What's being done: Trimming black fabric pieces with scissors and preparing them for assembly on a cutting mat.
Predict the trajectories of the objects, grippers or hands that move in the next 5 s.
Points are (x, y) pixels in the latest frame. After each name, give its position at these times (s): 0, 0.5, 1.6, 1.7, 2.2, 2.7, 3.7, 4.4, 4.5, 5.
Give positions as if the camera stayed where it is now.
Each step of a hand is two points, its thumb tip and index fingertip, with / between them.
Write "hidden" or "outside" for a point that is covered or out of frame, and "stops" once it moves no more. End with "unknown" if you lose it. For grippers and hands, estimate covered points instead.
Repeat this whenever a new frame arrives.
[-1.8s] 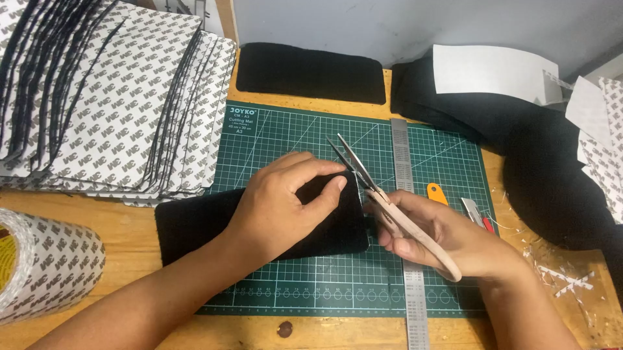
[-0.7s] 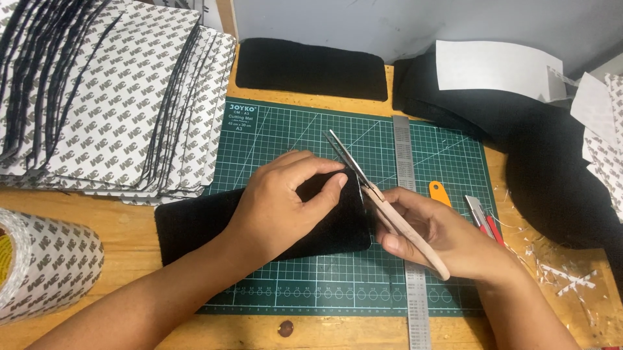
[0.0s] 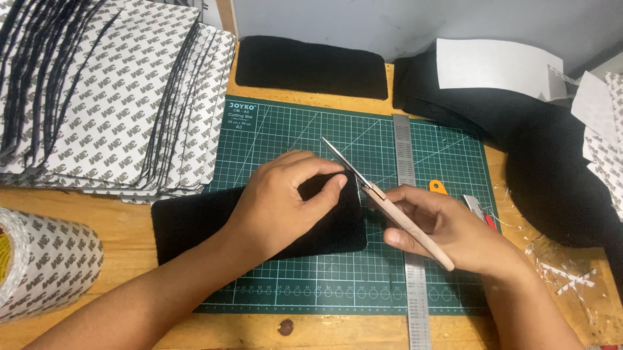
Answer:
scissors with beige handles: (386, 203) (394, 190) (395, 213) (395, 213) (394, 213) (392, 208) (473, 127) (424, 206) (434, 182) (410, 163)
black fabric piece with adhesive backing: (259, 221) (264, 222) (263, 226) (263, 226) (263, 226) (262, 225) (350, 193) (344, 203) (346, 221) (362, 235)
left hand: (341, 181)/(342, 174) (340, 176)/(344, 168) (351, 199)/(353, 189) (350, 199)/(353, 188) (350, 198)/(352, 188) (348, 196)/(350, 187) (302, 169)/(289, 175) (294, 143)/(290, 114) (301, 158)/(305, 134) (317, 154)/(328, 125)
right hand: (385, 240)/(377, 218) (390, 228)/(377, 202) (400, 256)/(383, 227) (399, 255)/(382, 225) (399, 254)/(381, 223) (395, 243)/(382, 220) (441, 170)/(449, 140) (426, 241)/(411, 211) (426, 220)/(418, 195) (384, 202)/(390, 169)

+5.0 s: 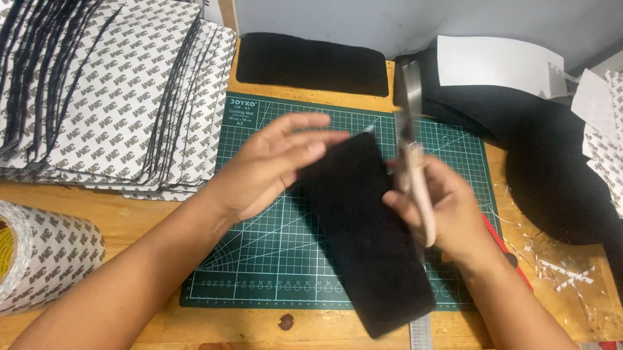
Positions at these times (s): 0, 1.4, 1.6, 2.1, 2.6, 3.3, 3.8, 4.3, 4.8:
scissors with beige handles: (413, 160) (394, 188) stops
black fabric piece with adhesive backing: (365, 231) (320, 252) (320, 252) (319, 251) (320, 251) (316, 250) stops
left hand: (321, 151)/(331, 122) (333, 168)/(337, 174) stops
right hand: (387, 199)/(392, 166) (397, 231)/(376, 199) (393, 232)/(377, 199) (391, 230)/(375, 194) (389, 227)/(374, 193) stops

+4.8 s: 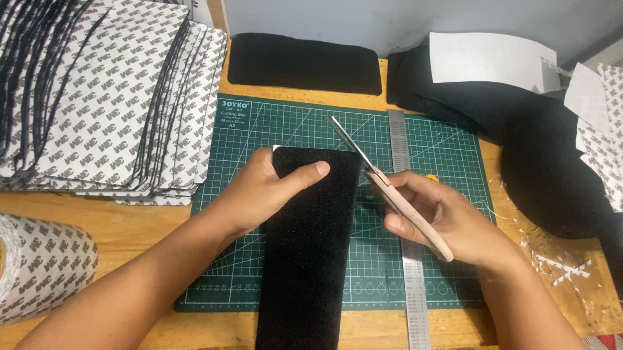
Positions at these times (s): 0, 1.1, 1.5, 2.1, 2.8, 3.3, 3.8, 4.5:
scissors with beige handles: (387, 189) (393, 190) (391, 192) (388, 190) (388, 190) (404, 165) (399, 160) (394, 201)
black fabric piece with adhesive backing: (306, 253) (307, 255) (306, 256) (307, 256) (303, 256) (296, 266) (297, 249) (253, 227)
left hand: (326, 168)/(330, 175) (330, 172)/(328, 187) (331, 173)/(326, 189) (333, 175)/(328, 190) (330, 172)/(336, 177) (336, 194)/(324, 211) (326, 178)/(331, 178) (334, 183)/(341, 170)
right hand: (385, 223)/(372, 193) (392, 227)/(377, 200) (393, 232)/(372, 203) (388, 231)/(370, 199) (385, 224)/(376, 196) (384, 208)/(382, 169) (385, 199)/(392, 164) (391, 241)/(376, 205)

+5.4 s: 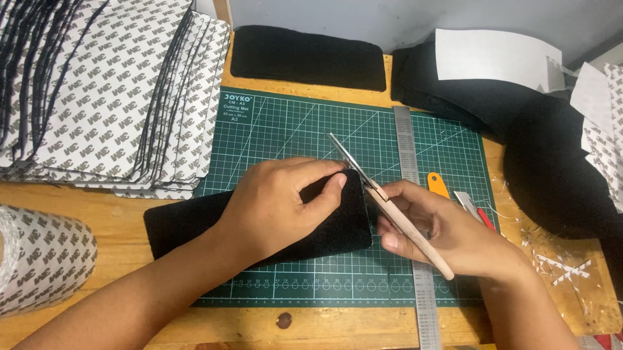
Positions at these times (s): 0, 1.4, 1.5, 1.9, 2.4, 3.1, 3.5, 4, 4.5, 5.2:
scissors with beige handles: (386, 204) (385, 204) (385, 205) (383, 204) (400, 166) (383, 170) (374, 177) (371, 172) (378, 167) (366, 176)
black fabric piece with adhesive backing: (258, 222) (253, 223) (252, 223) (250, 223) (270, 232) (270, 238) stops
left hand: (340, 179)/(346, 167) (337, 183)/(340, 182) (336, 186)/(339, 185) (335, 187)/(342, 189) (339, 188)/(347, 155) (340, 187)/(339, 170) (337, 183)/(337, 179) (335, 170)/(333, 175) (329, 161)/(330, 162) (328, 169)/(330, 172)
right hand: (382, 242)/(370, 210) (384, 240)/(374, 210) (384, 242)/(375, 211) (384, 240)/(377, 214) (388, 200)/(401, 165) (396, 185)/(405, 141) (395, 189)/(395, 148) (391, 191)/(393, 147) (386, 185)/(403, 142) (380, 195)/(388, 150)

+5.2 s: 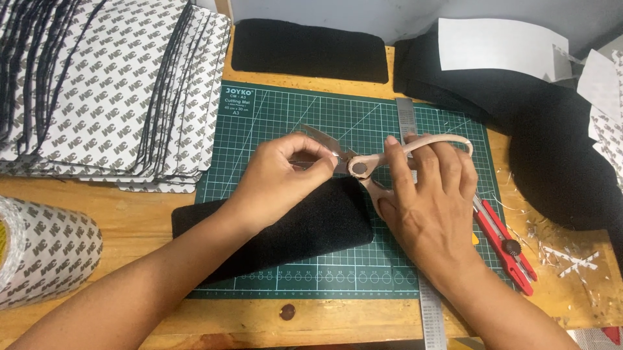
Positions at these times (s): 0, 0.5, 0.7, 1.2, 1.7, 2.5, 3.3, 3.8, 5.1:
scissors with beige handles: (370, 167) (360, 171) (361, 172) (421, 143) (438, 140) stops
left hand: (332, 161)/(334, 164) (326, 163)/(327, 167) (322, 158)/(327, 159) (303, 139)/(310, 137) (338, 159)/(339, 157) (359, 198)/(364, 196) (363, 202)/(368, 197) (365, 214)/(371, 210) (360, 195)/(377, 190)
right hand: (384, 187)/(392, 141) (355, 183)/(379, 150) (370, 189)/(384, 148) (433, 175)/(447, 137) (440, 175)/(458, 155) (370, 200)/(371, 191) (375, 203)/(374, 192) (371, 212)/(377, 206) (378, 185)/(387, 185)

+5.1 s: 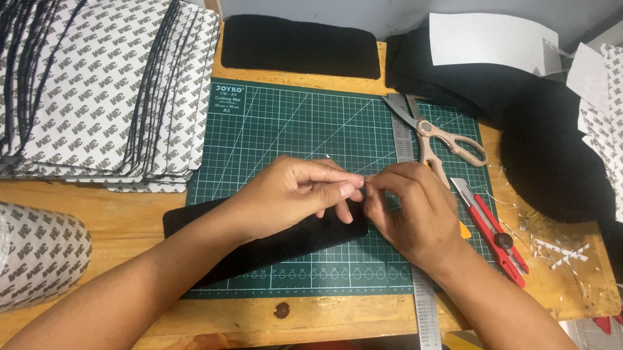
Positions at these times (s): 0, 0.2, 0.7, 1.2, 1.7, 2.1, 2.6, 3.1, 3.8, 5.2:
left hand: (351, 190)/(368, 185) (349, 188)/(367, 182) (348, 197)/(370, 174) (347, 200)/(374, 178) (347, 199)/(373, 177) (338, 189)/(343, 178) (334, 222)/(325, 204) (327, 219)/(318, 209) (322, 215)/(314, 208) (329, 215)/(331, 198)
right hand: (369, 180)/(378, 179) (369, 179)/(374, 176) (362, 179)/(371, 173) (379, 172)/(378, 176) (386, 165)/(382, 170) (392, 179)/(396, 179) (350, 160)/(353, 157) (334, 151)/(337, 149) (347, 148)/(348, 146) (457, 125)/(455, 123)

